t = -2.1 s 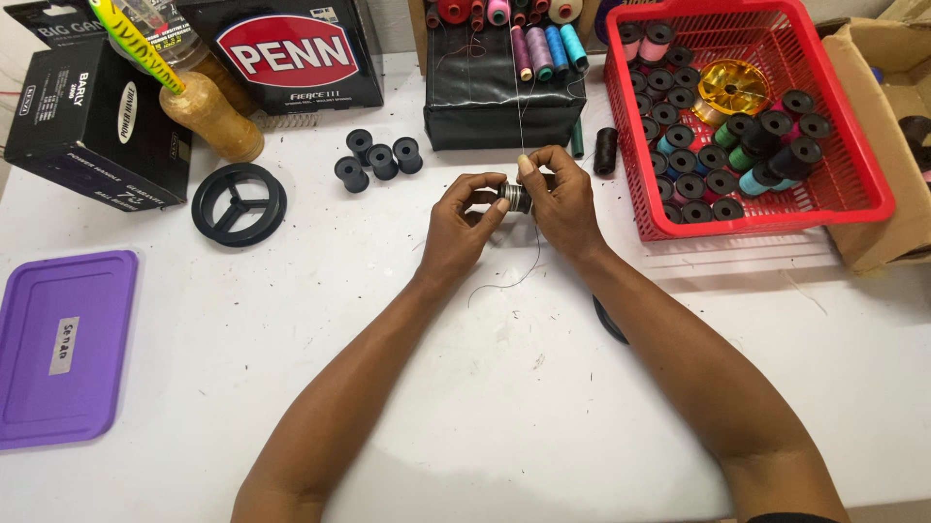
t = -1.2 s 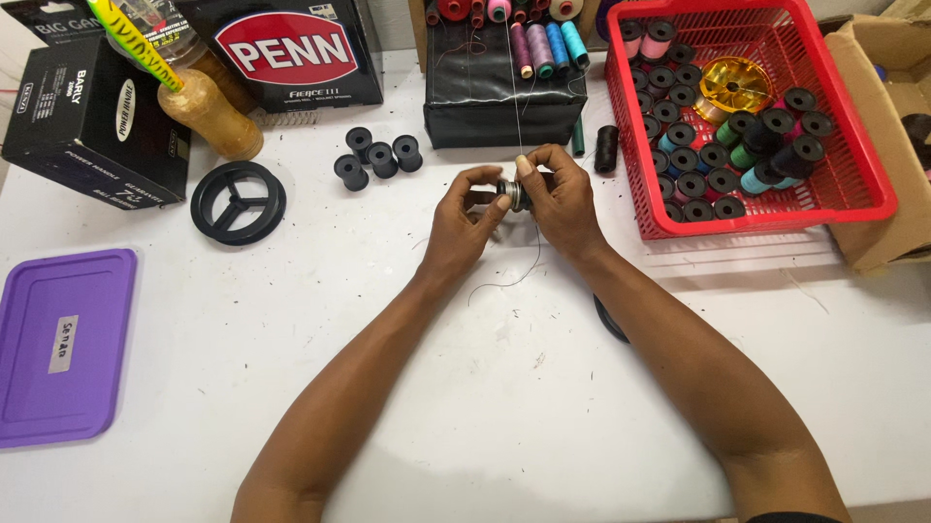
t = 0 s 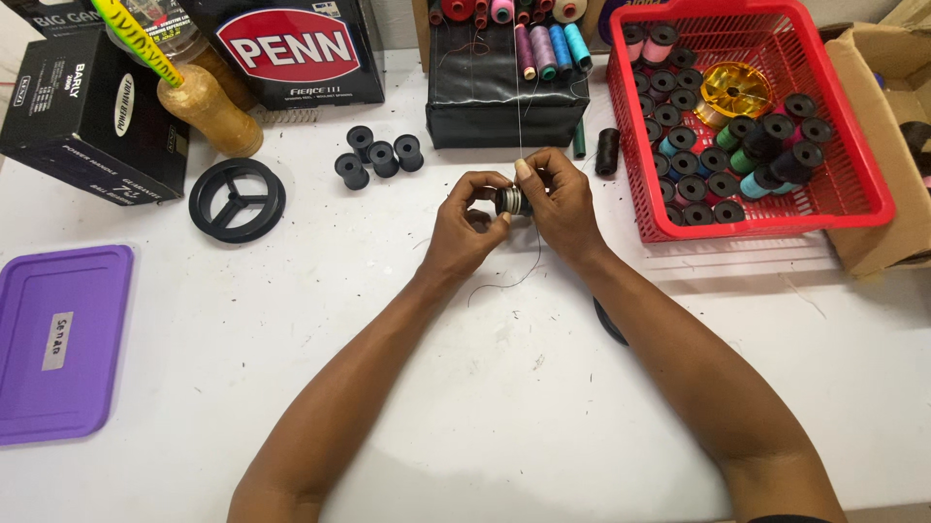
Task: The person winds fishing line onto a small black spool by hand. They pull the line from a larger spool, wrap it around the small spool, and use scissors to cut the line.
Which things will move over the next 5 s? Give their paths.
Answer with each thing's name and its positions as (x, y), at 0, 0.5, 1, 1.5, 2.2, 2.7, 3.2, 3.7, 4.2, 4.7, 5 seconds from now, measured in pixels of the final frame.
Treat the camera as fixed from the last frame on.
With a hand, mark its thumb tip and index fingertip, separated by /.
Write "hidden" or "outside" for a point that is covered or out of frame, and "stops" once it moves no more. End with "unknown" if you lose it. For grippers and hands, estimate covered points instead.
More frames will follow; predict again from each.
left hand: (514, 215)/(505, 183) (513, 213)/(507, 198) (527, 216)/(504, 172) (525, 221)/(512, 193) (529, 221)/(511, 193) (535, 233)/(523, 200) (531, 231)/(525, 196) (526, 221)/(526, 191) stops
right hand: (525, 162)/(524, 176) (525, 163)/(525, 175) (523, 164)/(523, 178) (531, 156)/(523, 165) (534, 152)/(528, 162) (532, 155)/(526, 165) (535, 154)/(527, 169) stops

